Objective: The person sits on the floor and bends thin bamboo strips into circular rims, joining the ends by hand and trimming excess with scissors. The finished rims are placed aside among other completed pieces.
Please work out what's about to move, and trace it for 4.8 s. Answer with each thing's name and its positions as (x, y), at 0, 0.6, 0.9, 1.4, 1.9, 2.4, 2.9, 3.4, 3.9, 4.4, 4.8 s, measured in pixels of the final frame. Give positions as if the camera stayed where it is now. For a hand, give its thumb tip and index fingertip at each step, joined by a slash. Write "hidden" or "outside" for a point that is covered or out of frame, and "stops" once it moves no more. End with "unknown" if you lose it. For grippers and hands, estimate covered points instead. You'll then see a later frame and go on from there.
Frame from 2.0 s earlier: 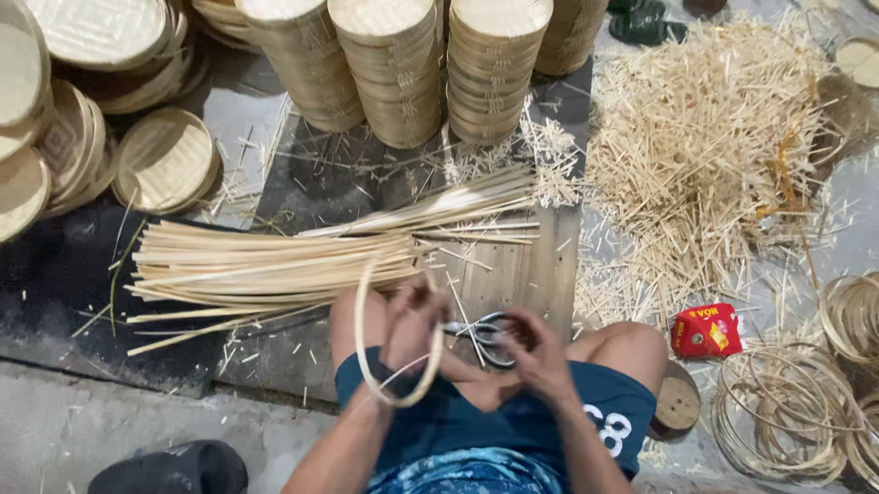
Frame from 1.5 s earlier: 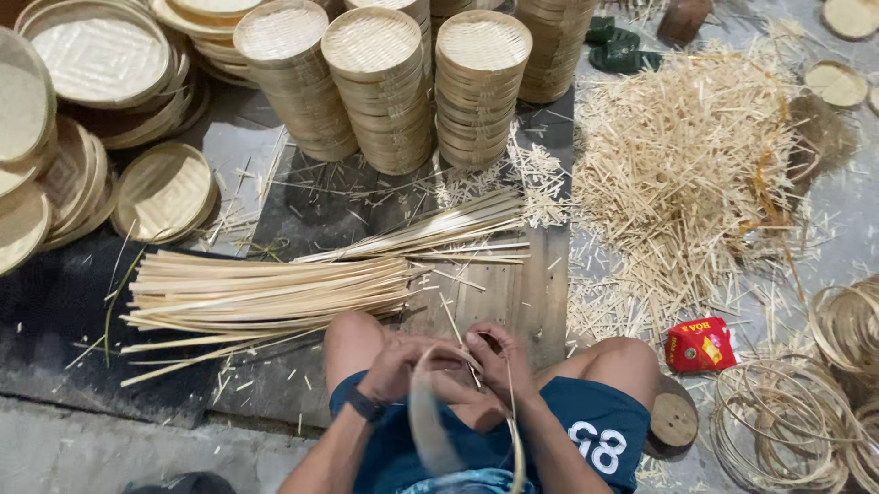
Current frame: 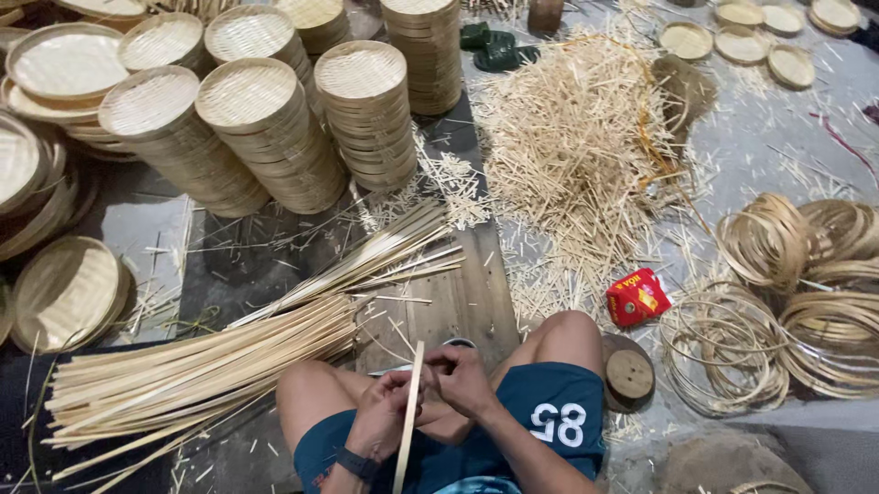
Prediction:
bamboo strip hoop: (409, 419) (399, 430) (415, 388) (384, 436) (368, 396) (389, 372) (419, 378) (438, 415) (450, 444) (442, 453) (404, 365)
thin binding thread: hidden hidden hidden hidden (419, 455) hidden hidden hidden hidden hidden (478, 418)
left hand: (411, 384)/(413, 381) (409, 375)/(416, 388) (373, 365)/(369, 364) (386, 391)/(386, 379) (376, 379)/(374, 368) (387, 375)/(389, 366) (370, 354)/(379, 352) (385, 364)/(392, 365) (399, 382)/(413, 383) (381, 355)/(401, 404) (343, 332)/(354, 354)
right hand: (422, 370)/(422, 366) (422, 388)/(421, 386) (449, 346)/(444, 342) (399, 394)/(409, 414) (397, 416)/(419, 427) (464, 361)/(468, 373) (447, 313)/(441, 311) (423, 341)/(417, 337) (411, 387)/(408, 376) (403, 418)/(402, 407) (442, 320)/(431, 335)

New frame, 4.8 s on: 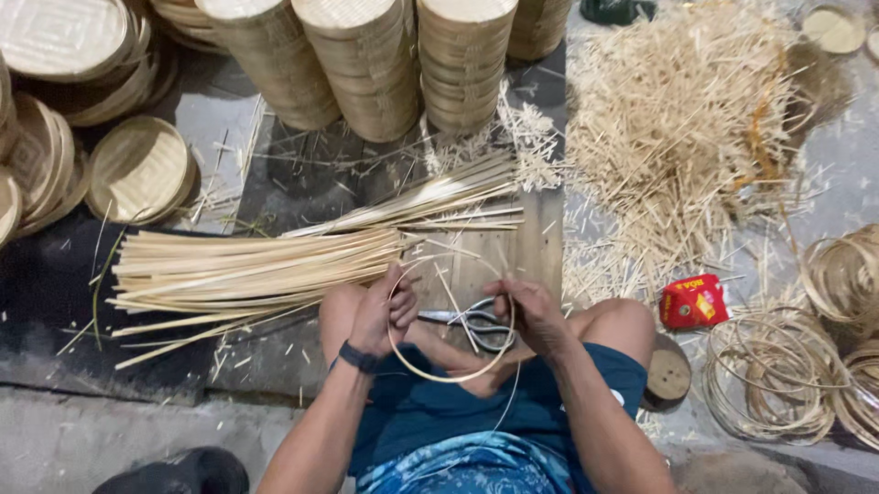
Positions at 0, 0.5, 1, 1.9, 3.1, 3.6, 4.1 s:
bamboo strip hoop: (450, 316) (450, 322) (501, 233) stops
bamboo strip hoop: hidden hidden hidden (137, 292) (365, 357) (343, 367) (341, 371)
thin binding thread: (514, 384) (502, 381) (531, 372) hidden (426, 389) (409, 394) (409, 375)
left hand: (399, 268)/(404, 292) (408, 265)/(402, 288) (290, 276)/(288, 277) (277, 267)/(269, 266) (209, 307)/(243, 308) (260, 334)/(263, 355) (283, 333)/(290, 346)
right hand: (500, 281)/(483, 293) (499, 281)/(483, 293) (503, 310)/(500, 321) (473, 308)/(465, 313) (510, 257)/(490, 281) (390, 309)/(416, 321) (402, 283)/(418, 306)

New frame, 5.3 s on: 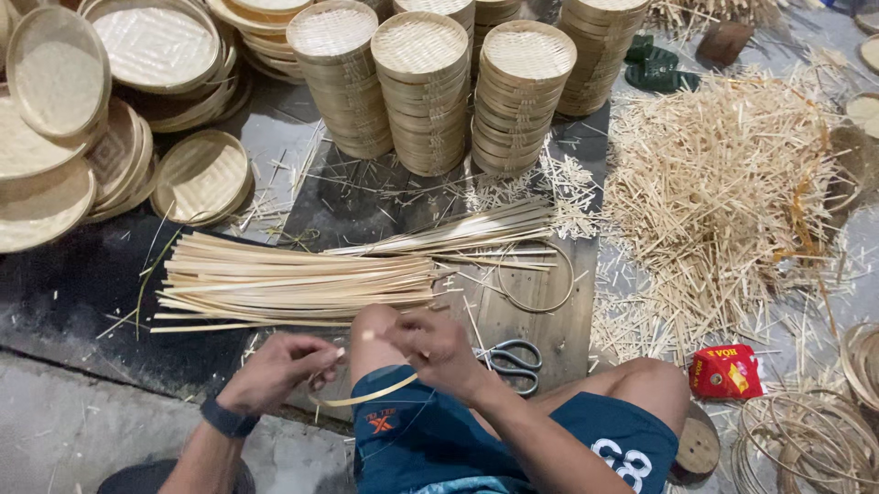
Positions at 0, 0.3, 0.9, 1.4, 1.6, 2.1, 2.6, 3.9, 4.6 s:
bamboo strip hoop: (364, 377) (368, 376) (385, 389) (399, 395) (402, 378) (434, 312) (434, 293) (460, 324) (433, 319)
thin binding thread: (412, 419) (406, 431) (400, 439) (444, 448) (451, 437) (467, 414) (452, 420) hidden hidden
left hand: (332, 354)/(340, 363) (367, 352)/(364, 370) (378, 382)/(373, 395) (379, 370)/(385, 386) (377, 359)/(387, 375) (364, 304)/(376, 316) (368, 295)/(382, 299) (439, 337)/(448, 347) (433, 323)/(440, 329)
right hand: (401, 346)/(383, 332) (403, 367)/(370, 356) (392, 387)/(385, 374) (404, 364)/(428, 357) (423, 343)/(433, 340) (542, 276)/(514, 280) (465, 313)/(464, 313) (447, 306)/(449, 305) (451, 344)/(452, 343)

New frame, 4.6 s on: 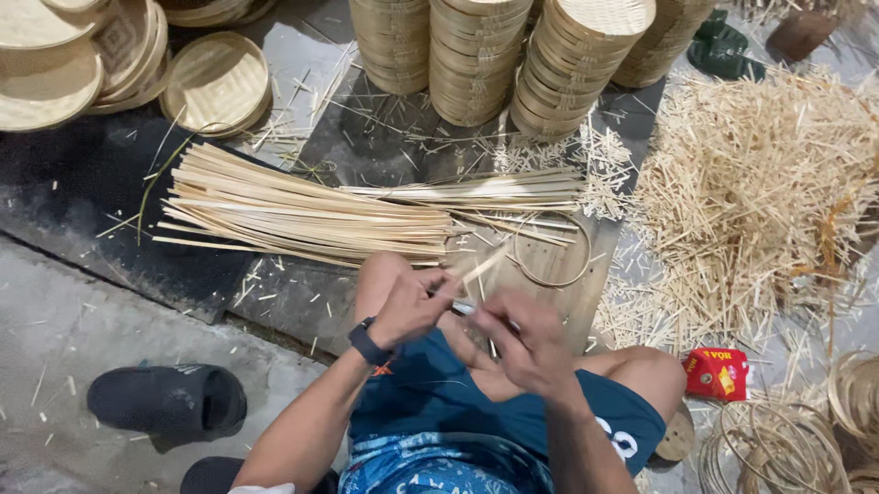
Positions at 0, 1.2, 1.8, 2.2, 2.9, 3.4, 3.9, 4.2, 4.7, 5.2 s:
bamboo strip hoop: (460, 281) (447, 292) (454, 286) (491, 298) (449, 322) (507, 322) (496, 292) (528, 328) (471, 367) (455, 364)
left hand: (460, 286)/(465, 293) (441, 295)/(446, 303) (445, 314)/(446, 313) (449, 321)/(457, 328) (471, 320)/(476, 321) (485, 340)/(492, 343) (477, 308)/(482, 291) (503, 316)/(504, 301) (460, 325)/(466, 321) (468, 321)/(469, 326)
right hand: (482, 312)/(481, 311) (481, 334)/(480, 326) (479, 331)/(482, 328) (502, 334)/(499, 333) (491, 358)/(489, 347) (496, 309)/(492, 309) (502, 314)/(496, 312) (494, 309)/(479, 300) (463, 332)/(464, 326) (489, 325)/(493, 320)

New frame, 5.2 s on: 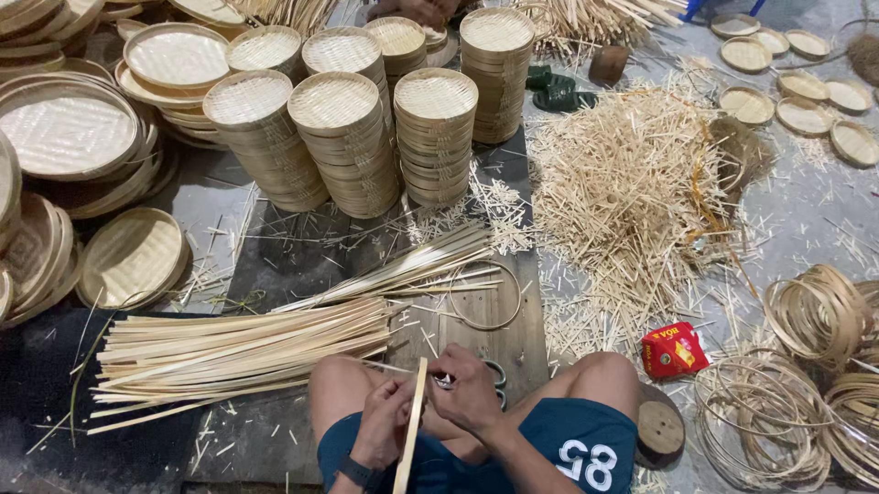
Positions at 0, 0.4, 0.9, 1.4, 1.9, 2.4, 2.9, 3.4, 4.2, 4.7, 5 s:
bamboo strip hoop: (411, 428) (417, 433) (386, 375) (395, 377) (348, 329) (347, 309) (392, 364) (444, 459) (434, 440) (433, 419) (434, 414)
left hand: (413, 381)/(416, 385) (412, 381)/(415, 399) (364, 366)/(364, 357) (379, 375)/(379, 364) (379, 381)/(377, 376) (401, 366)/(401, 362) (374, 362)/(380, 362) (390, 373)/(407, 414) (388, 368)/(391, 390) (383, 354)/(372, 381) (385, 351)/(377, 374)
right hand: (424, 376)/(428, 370) (425, 396)/(425, 391) (425, 364)/(425, 376) (391, 415)/(394, 424) (424, 406)/(421, 411) (428, 417)/(422, 416) (462, 350)/(456, 339) (415, 431)/(418, 416) (438, 366)/(443, 371) (455, 343)/(467, 371) (456, 341)/(465, 366)

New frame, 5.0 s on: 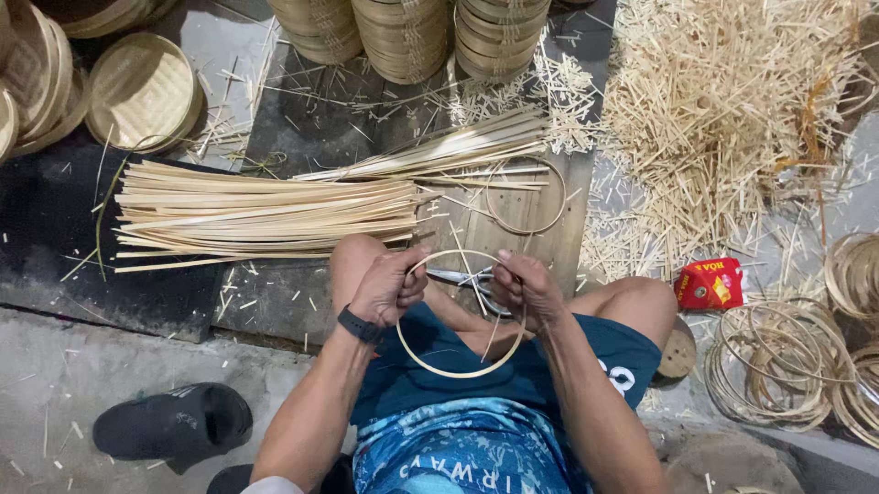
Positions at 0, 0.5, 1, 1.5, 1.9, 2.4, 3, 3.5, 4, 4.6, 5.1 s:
bamboo strip hoop: (461, 313) (459, 301) (494, 245) (526, 193) stops
bamboo strip hoop: hidden hidden hidden hidden (278, 231) (326, 259) (405, 292) (369, 291) (367, 295) (374, 319) (394, 313)
thin binding thread: (492, 336) (494, 331) (526, 329) (505, 335) (488, 340) (466, 347) (437, 339) (404, 330) (362, 328) hidden hidden
left hand: (424, 249)/(413, 271) (415, 244)/(410, 268) (353, 232)/(355, 234) (316, 222)/(322, 223) (311, 206)/(322, 209) (316, 262)/(323, 254) (237, 259)/(264, 263) (346, 272)/(352, 279) (382, 270)/(387, 279) (392, 300)/(385, 313) (389, 281)/(396, 298)
right hand: (503, 252)/(508, 281) (518, 242)/(527, 276) (529, 266)/(517, 271) (508, 299)/(498, 305) (503, 295)/(493, 301) (508, 266)/(500, 269) (517, 214)/(524, 199) (425, 279)/(397, 269) (412, 286)/(386, 280) (407, 303)/(396, 291) (411, 282)/(431, 277)

